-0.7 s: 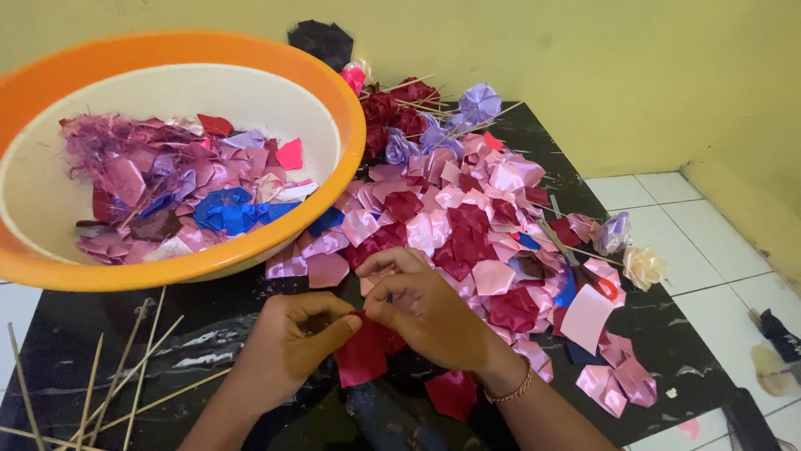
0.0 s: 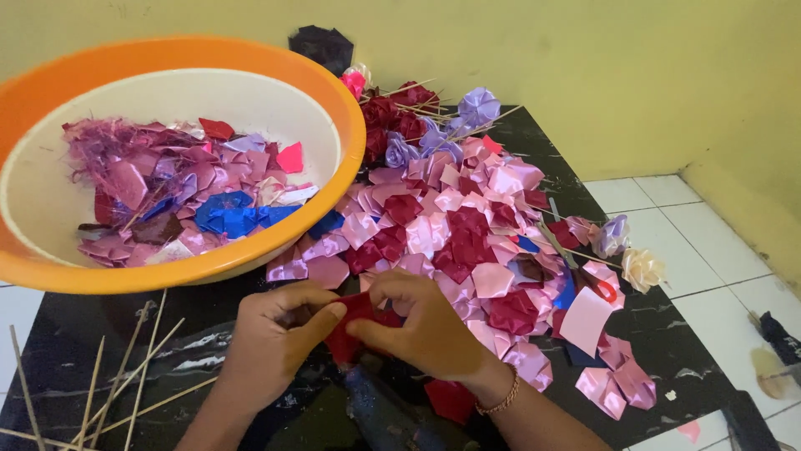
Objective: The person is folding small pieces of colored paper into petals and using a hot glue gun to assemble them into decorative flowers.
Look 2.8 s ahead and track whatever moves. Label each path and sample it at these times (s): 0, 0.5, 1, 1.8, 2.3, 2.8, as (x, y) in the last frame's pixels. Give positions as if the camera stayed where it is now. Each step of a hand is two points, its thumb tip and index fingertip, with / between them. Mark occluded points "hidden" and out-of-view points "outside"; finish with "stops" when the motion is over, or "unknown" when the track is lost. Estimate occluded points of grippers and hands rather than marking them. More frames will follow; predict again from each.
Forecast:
dark red ribbon square: (352, 326) (331, 315) (323, 303) (365, 332) (349, 281) (352, 281)
left hand: (337, 315)/(343, 309) (311, 298)/(317, 294) (300, 287)/(305, 283) (353, 332)/(356, 342) (336, 305)/(344, 298) (343, 311)/(354, 297)
right hand: (354, 334)/(377, 322) (415, 266)/(407, 282) (446, 236)/(449, 237) (367, 305)/(361, 303) (349, 322)/(351, 310) (365, 302)/(370, 286)

